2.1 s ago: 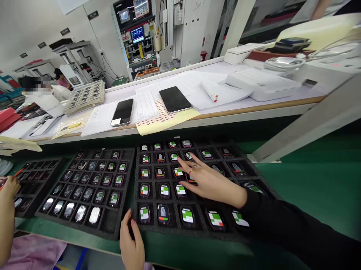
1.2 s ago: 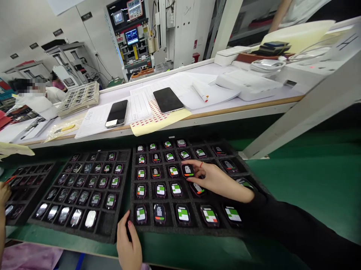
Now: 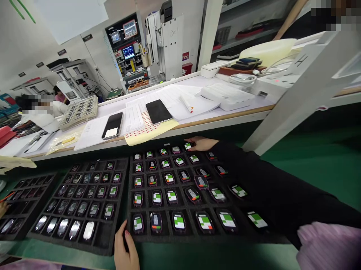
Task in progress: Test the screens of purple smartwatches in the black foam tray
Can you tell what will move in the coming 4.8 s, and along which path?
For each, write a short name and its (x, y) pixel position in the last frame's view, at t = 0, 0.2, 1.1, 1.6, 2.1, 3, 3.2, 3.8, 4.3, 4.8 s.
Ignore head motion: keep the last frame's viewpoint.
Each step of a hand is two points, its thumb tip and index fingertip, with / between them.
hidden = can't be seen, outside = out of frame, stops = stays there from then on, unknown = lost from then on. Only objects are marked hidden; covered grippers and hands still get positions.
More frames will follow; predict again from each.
right hand: (184, 148)/(183, 142) (191, 143)/(185, 140) (219, 190)/(201, 183) (213, 200)/(196, 192) (208, 197)/(192, 188) (200, 174)/(190, 170) (202, 174)/(191, 168) (157, 175)/(152, 172) (159, 190)/(152, 186) (168, 225)/(154, 220)

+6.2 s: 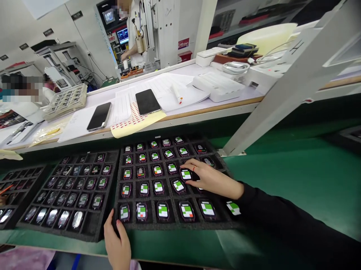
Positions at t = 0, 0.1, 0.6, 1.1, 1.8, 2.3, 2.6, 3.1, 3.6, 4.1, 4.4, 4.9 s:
purple smartwatch: (186, 174) (185, 174) (190, 135) (193, 137) stops
right hand: (186, 180)/(179, 168) (186, 179)/(178, 168) (186, 137)/(187, 131) (193, 136)/(188, 133) (168, 149)/(166, 146) (149, 171)/(140, 169) (148, 183)/(136, 176) (197, 168)/(187, 156) (202, 174)/(193, 161) (219, 169)/(208, 157) (227, 166)/(215, 159) (225, 167)/(211, 160)

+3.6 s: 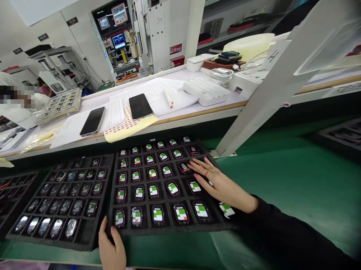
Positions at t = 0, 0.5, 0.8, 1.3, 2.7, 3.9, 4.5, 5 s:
purple smartwatch: (193, 150) (193, 150) (193, 150) (193, 150) (193, 150) (191, 150) (160, 178) (162, 177)
right hand: (195, 176)/(186, 163) (211, 171)/(200, 159) (219, 168)/(207, 161) (217, 169)/(204, 163) (205, 153)/(194, 149) (186, 144)/(191, 148) (161, 171)/(159, 174) (239, 187)/(234, 185)

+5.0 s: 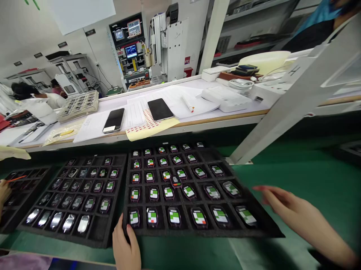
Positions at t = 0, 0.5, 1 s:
right hand: (261, 194)/(253, 193) (297, 247)/(293, 241) (303, 252)/(291, 248)

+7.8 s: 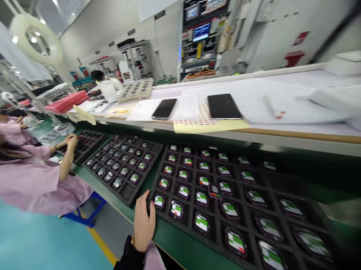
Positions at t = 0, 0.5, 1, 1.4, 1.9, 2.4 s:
purple smartwatch: (215, 191) (215, 191) (214, 189) (213, 187) (214, 188) (218, 183)
left hand: (150, 202)/(148, 191) (133, 205)/(140, 199) (142, 211)/(147, 204) (143, 206)/(145, 200) stops

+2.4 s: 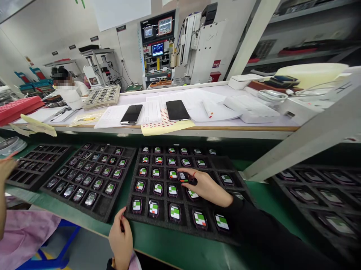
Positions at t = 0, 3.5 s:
purple smartwatch: (183, 176) (260, 207)
black foam tray of dim smartwatches: (91, 177) (87, 166)
left hand: (123, 217)/(124, 210) (71, 190)/(70, 183)

